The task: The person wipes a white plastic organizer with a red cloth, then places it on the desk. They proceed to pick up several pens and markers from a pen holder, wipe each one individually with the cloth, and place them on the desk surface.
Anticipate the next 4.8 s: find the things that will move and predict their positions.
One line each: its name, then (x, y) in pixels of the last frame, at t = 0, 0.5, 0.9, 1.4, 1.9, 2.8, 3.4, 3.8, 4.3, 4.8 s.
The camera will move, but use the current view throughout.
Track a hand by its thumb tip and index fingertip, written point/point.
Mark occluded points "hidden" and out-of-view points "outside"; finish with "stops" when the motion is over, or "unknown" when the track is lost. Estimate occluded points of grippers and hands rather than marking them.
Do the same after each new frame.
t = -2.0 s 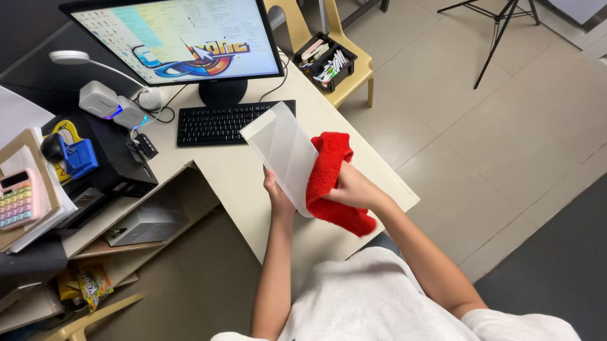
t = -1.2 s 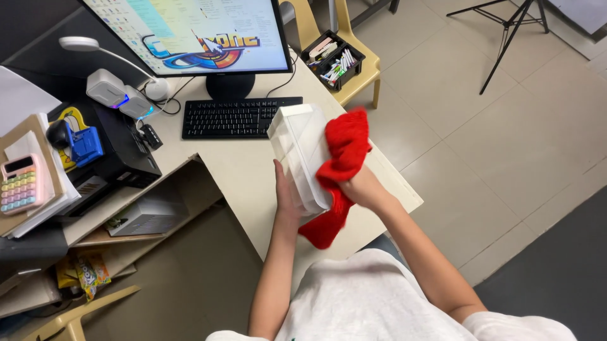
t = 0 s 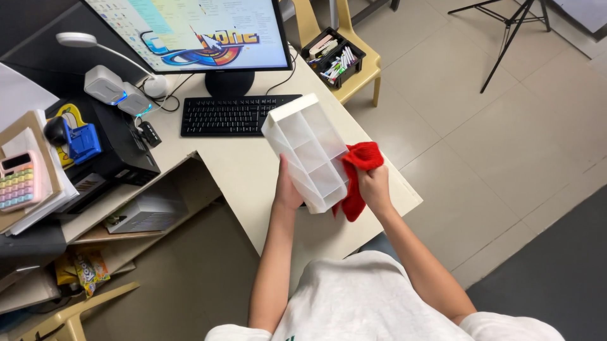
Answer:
translucent white plastic organizer: (306, 153) (306, 171) (294, 169) (309, 175) (316, 175) (301, 179) (320, 203) (313, 202) (278, 202) (247, 189)
red cloth: (358, 173) (359, 151) (369, 151) (345, 165) (356, 169) (345, 148) (372, 174) (359, 173) (333, 203) (276, 202)
left hand: (280, 155)/(303, 145) (286, 180)/(304, 166) (265, 180)/(283, 161) (295, 194)/(294, 164) (303, 192)/(305, 162) (276, 188)/(293, 170) (293, 205)/(305, 183) (294, 207)/(298, 185) (248, 201)/(269, 183) (219, 181)/(245, 172)
right hand: (356, 160)/(350, 156) (342, 198)/(342, 166) (375, 178)/(375, 156) (334, 180)/(331, 150) (333, 161)/(330, 156) (327, 193)/(324, 161) (334, 215)/(349, 190) (329, 194)/(339, 199) (276, 220)/(278, 185) (220, 173)/(226, 172)

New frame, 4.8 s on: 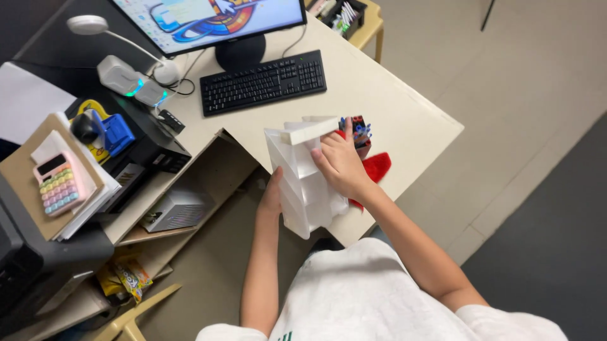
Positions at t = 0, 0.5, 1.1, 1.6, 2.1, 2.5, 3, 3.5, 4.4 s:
translucent white plastic organizer: (303, 175) (291, 157) (298, 160) (301, 117) (335, 104) (299, 76) (315, 88) (326, 94) (340, 105)
red cloth: (372, 170) (346, 175) (330, 184) (322, 180) (310, 174) (332, 173) (321, 177) (321, 163) (328, 166)
left hand: (278, 170)/(294, 160) (264, 144)/(289, 138) (276, 138)/(297, 137) (280, 118)/(308, 119) (296, 126)/(318, 119) (270, 112)/(290, 98) (280, 118)/(302, 108) (284, 125)/(305, 107) (296, 119)/(321, 120)
right hand: (317, 148)/(308, 151) (293, 161)/(297, 137) (336, 177)/(323, 148) (335, 155)/(325, 152) (339, 176)/(320, 168) (359, 182)/(350, 152) (325, 159)/(322, 149) (321, 178)/(316, 163) (305, 173)/(315, 165)

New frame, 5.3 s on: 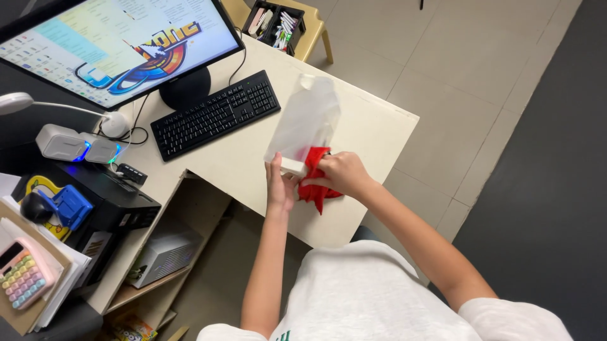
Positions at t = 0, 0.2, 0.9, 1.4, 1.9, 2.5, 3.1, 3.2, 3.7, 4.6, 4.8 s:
translucent white plastic organizer: (304, 123) (300, 124) (305, 124) (309, 126) (305, 122) (277, 124) (288, 121) (287, 118) (274, 132) (267, 140) (278, 133)
red cloth: (317, 178) (321, 169) (324, 172) (327, 175) (319, 166) (320, 176) (324, 180) (323, 177) (329, 148) (321, 171) (321, 171)
left hand: (279, 155)/(283, 152) (274, 159)/(283, 157) (266, 169)/(281, 147) (261, 168)/(274, 143) (253, 162)/(265, 136) (240, 165)/(252, 148) (253, 174)/(263, 153) (257, 168)/(270, 149) (247, 173)/(264, 159) (238, 167)/(253, 157) (243, 163)/(261, 153)
right hand: (309, 186)/(322, 174) (315, 170)/(329, 168) (315, 195)/(326, 187) (304, 185)/(307, 181) (303, 188)/(313, 181) (297, 184)/(307, 178) (297, 172)/(295, 172) (303, 167)/(305, 168) (336, 125)/(331, 126) (318, 159)/(301, 159) (314, 168)/(295, 166)

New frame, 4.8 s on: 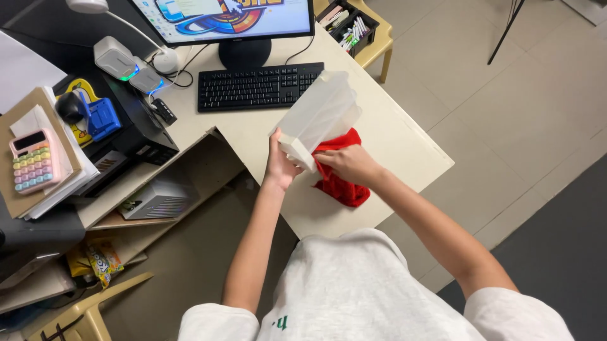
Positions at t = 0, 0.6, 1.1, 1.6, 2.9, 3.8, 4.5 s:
translucent white plastic organizer: (318, 118) (312, 121) (300, 122) (327, 149) (301, 147) (292, 144) (296, 136)
red cloth: (341, 170) (344, 172) (366, 165) (356, 172) (318, 166) (316, 172) (322, 171)
left hand: (274, 131)/(293, 130) (321, 154)/(293, 114) (267, 133)/(281, 115) (305, 143)/(318, 134) (276, 128)/(297, 128) (284, 117)/(309, 123) (274, 100)/(301, 106)
right hand: (336, 165)/(319, 156) (332, 149)/(330, 138) (388, 156)/(376, 160) (342, 204)/(371, 180) (320, 186)/(315, 179) (266, 184)/(298, 169) (329, 167)/(335, 158)

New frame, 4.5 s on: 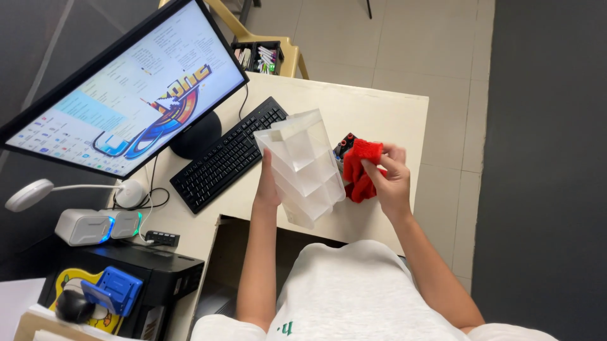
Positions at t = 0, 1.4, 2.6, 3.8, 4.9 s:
translucent white plastic organizer: (302, 166) (300, 176) (303, 176) (289, 157) (282, 145)
red cloth: (360, 170) (369, 170) (360, 167) (339, 163) (345, 170)
left hand: (265, 151)/(283, 141) (269, 163)/(293, 153) (272, 178)/(291, 158) (250, 156)/(264, 142) (246, 150)/(263, 134)
right hand: (363, 162)/(361, 151) (312, 192)/(312, 171) (328, 187)/(320, 169) (338, 184)/(332, 171) (313, 209)/(309, 187)

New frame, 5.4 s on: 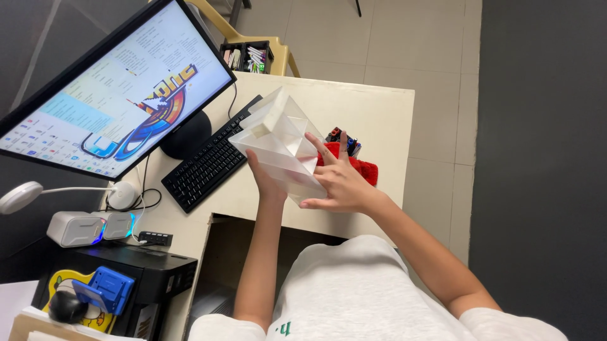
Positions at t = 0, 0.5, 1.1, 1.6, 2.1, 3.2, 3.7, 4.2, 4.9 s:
translucent white plastic organizer: (281, 143) (269, 143) (284, 147) (266, 149) (272, 149) (284, 158) (269, 158) (276, 161) (271, 156)
red cloth: (353, 168) (334, 171) (354, 169) (328, 174) (334, 174) (355, 168) (345, 172) (351, 168) (339, 171)
left hand: (247, 152)/(263, 136) (228, 151)/(246, 132) (248, 147)/(269, 134) (228, 148)/(248, 134) (232, 152)/(250, 135) (244, 156)/(269, 134) (230, 154)/(250, 132) (235, 161)/(260, 136) (232, 159)/(250, 135)
right hand: (300, 204)/(303, 180) (320, 195)/(313, 193) (316, 172)/(317, 185) (317, 192)/(301, 176) (333, 176)/(329, 168) (305, 204)/(311, 177) (303, 194)/(318, 193) (299, 194)/(298, 176) (325, 177)/(320, 182)

